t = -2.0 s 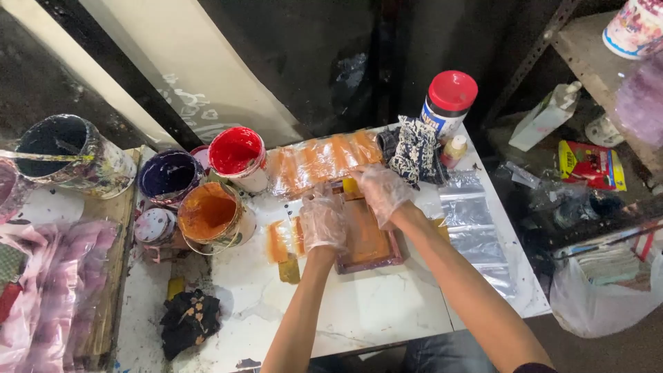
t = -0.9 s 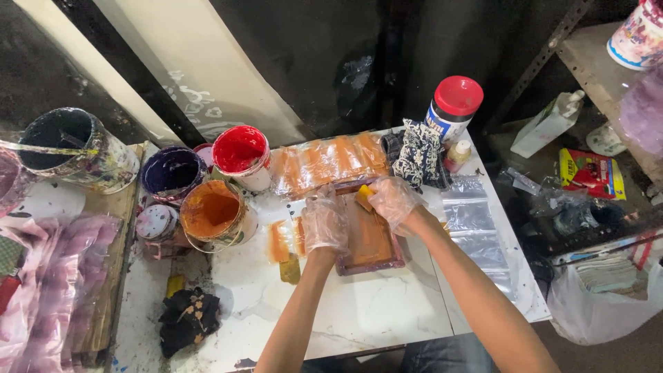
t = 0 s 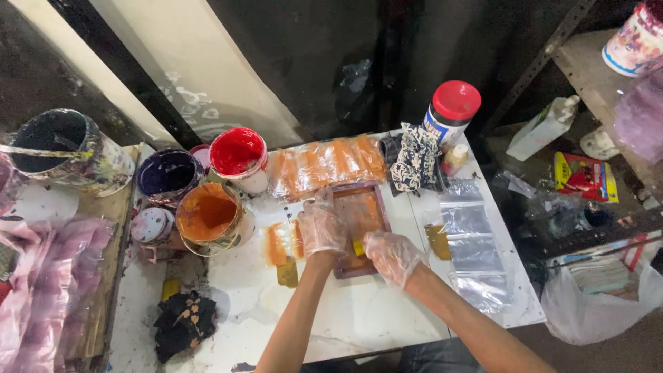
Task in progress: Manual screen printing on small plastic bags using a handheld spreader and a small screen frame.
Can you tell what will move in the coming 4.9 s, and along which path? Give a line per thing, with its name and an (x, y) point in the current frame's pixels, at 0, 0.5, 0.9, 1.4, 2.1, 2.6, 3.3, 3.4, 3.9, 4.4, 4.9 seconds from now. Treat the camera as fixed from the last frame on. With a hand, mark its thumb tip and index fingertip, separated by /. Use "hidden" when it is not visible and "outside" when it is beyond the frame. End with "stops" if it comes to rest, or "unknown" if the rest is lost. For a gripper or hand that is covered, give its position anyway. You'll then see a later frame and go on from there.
small yellow spreader: (358, 248) (353, 204) (354, 227) (360, 241) (357, 228) (363, 230) (362, 253) (363, 263) (370, 200) (353, 208) (360, 253)
right hand: (375, 253)/(378, 258) (357, 214)/(357, 212) (367, 235)/(363, 236) (368, 242)/(365, 241) (375, 233)/(367, 232) (375, 232)/(369, 236) (372, 253)/(374, 254) (375, 264)/(375, 268) (370, 204)/(370, 204) (368, 216)/(361, 210) (382, 261)/(383, 268)

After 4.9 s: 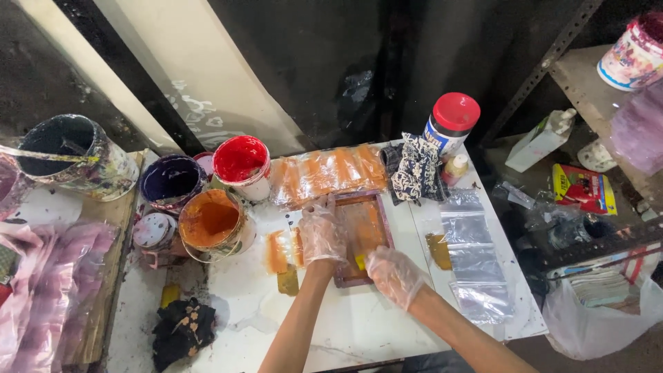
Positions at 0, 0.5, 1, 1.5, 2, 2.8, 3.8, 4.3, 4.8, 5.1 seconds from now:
small yellow spreader: (360, 262) (353, 207) (362, 255) (370, 259) (356, 220) (360, 265) (355, 221) (360, 266) (363, 267) (356, 239)
left hand: (336, 226)/(334, 197) (341, 213)/(333, 198) (343, 234)/(332, 198) (343, 214)/(333, 195) stops
right hand: (382, 270)/(383, 277) (357, 213)/(359, 216) (370, 258)/(369, 258) (377, 270)/(389, 273) (365, 219)/(370, 225) (376, 272)/(378, 275) (367, 228)/(367, 227) (378, 269)/(380, 278) (369, 270)/(378, 274) (369, 237)/(377, 242)

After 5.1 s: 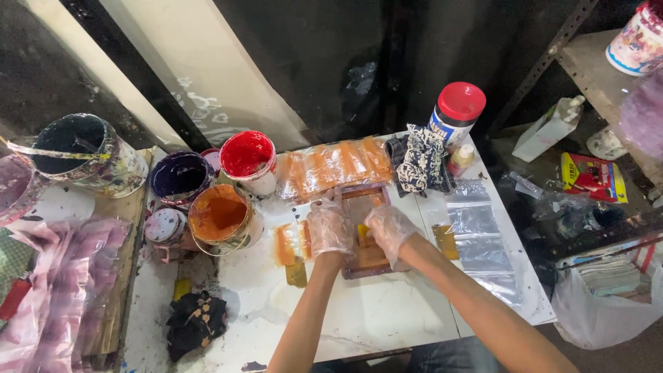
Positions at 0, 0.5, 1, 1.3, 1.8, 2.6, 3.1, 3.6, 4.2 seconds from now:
small yellow spreader: (363, 233) (357, 213) (369, 254) (371, 255) (359, 204) (372, 257) (358, 206) (375, 262) (357, 203)
right hand: (375, 231)/(383, 236) (373, 224)/(380, 229) (382, 257)/(386, 262) (377, 258)/(385, 263) (368, 212)/(374, 215) (378, 260)/(387, 265) (372, 214)/(375, 213) (380, 258)/(386, 264) (363, 213)/(365, 208)

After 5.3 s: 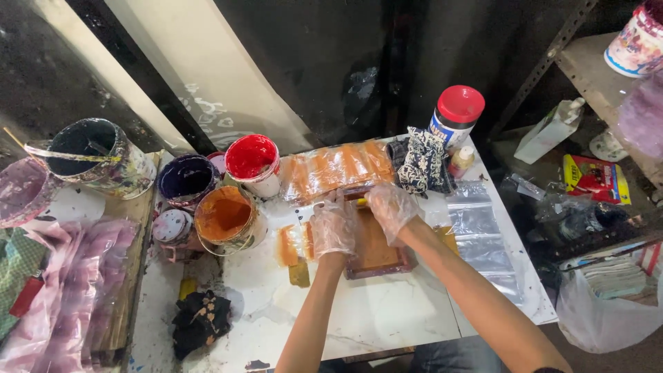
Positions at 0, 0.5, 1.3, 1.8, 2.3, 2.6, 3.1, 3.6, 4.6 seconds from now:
small yellow spreader: (362, 202) (367, 245) (355, 197) (362, 197) (362, 197) (362, 197) (364, 186) (385, 147) (335, 319)
small wooden screen frame: (373, 232) (373, 232) (373, 232) (372, 231) (371, 231) (373, 229) (376, 222) (401, 191) (378, 315)
strip of clear plastic bags with orange print: (299, 241) (299, 241) (299, 241) (299, 241) (299, 241) (299, 241) (299, 241) (299, 241) (339, 233)
left hand: (352, 207)/(343, 193) (350, 207)/(342, 194) (346, 209)/(340, 185) (345, 211)/(334, 185) (329, 225)/(334, 217) (332, 233)/(336, 214) (329, 232)/(330, 206) (324, 231)/(320, 209) (299, 212)/(303, 203)
right hand: (371, 215)/(378, 218) (371, 248)/(373, 252) (353, 194)/(359, 195) (388, 218)/(392, 210) (385, 222)/(393, 218) (387, 221)/(392, 213) (397, 213)/(399, 205) (422, 177)/(421, 172) (370, 278)/(354, 274)

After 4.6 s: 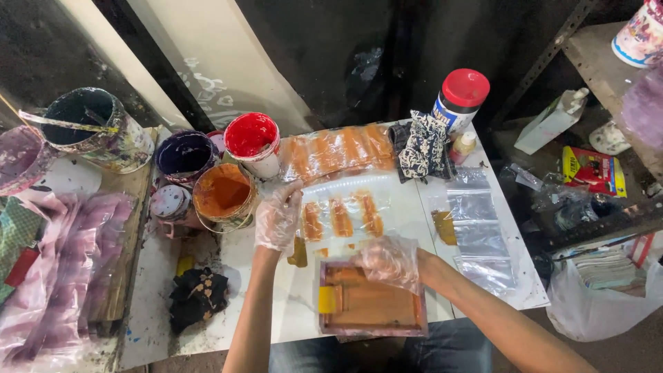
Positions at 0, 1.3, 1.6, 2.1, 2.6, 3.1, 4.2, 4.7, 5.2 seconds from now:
strip of clear plastic bags with orange print: (337, 216) (346, 195) (347, 154) (343, 142) (341, 144) (339, 149) (331, 154) stops
left hand: (297, 193)/(301, 183) (295, 191)/(303, 188) (292, 167)/(291, 152) (293, 131)/(296, 133) (331, 133)/(329, 120) (324, 134)/(318, 126) (371, 191)/(378, 192) (317, 156)/(333, 169) (191, 231)/(205, 227)
right hand: (365, 261)/(350, 257) (397, 176)/(397, 172) (389, 140)/(388, 132) (381, 121)/(380, 123) (350, 117)/(347, 108) (352, 122)/(354, 116) (369, 134)/(371, 106) (344, 141)/(344, 139) (209, 231)/(214, 236)

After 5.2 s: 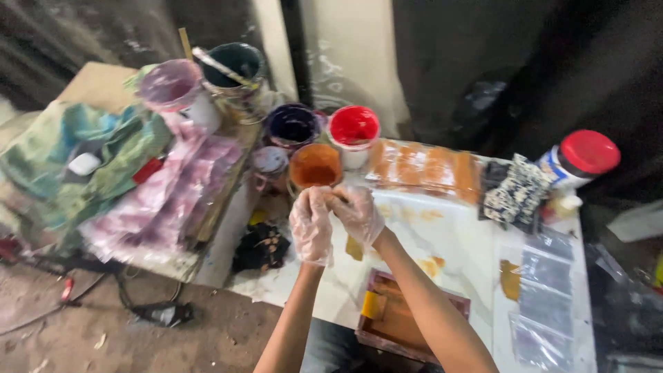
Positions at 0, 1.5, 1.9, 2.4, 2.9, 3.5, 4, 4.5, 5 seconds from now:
black floral rag: (261, 248) (389, 222) (403, 253) (419, 259) (456, 279) (366, 220) (448, 243) (365, 213) (454, 269)
left hand: (315, 187)/(323, 189) (413, 215)/(409, 214) (407, 267)/(414, 253) (422, 274)/(424, 259) (459, 290)/(463, 276) (372, 235)/(370, 238) (497, 261)/(504, 254) (391, 229)/(382, 212) (466, 303)/(496, 290)
right hand: (324, 193)/(326, 199) (419, 200)/(423, 210) (475, 200)/(459, 207) (499, 195)/(478, 204) (502, 196)/(480, 219) (488, 198)/(484, 193) (507, 210)/(500, 206) (485, 200)/(476, 200) (527, 206)/(514, 235)

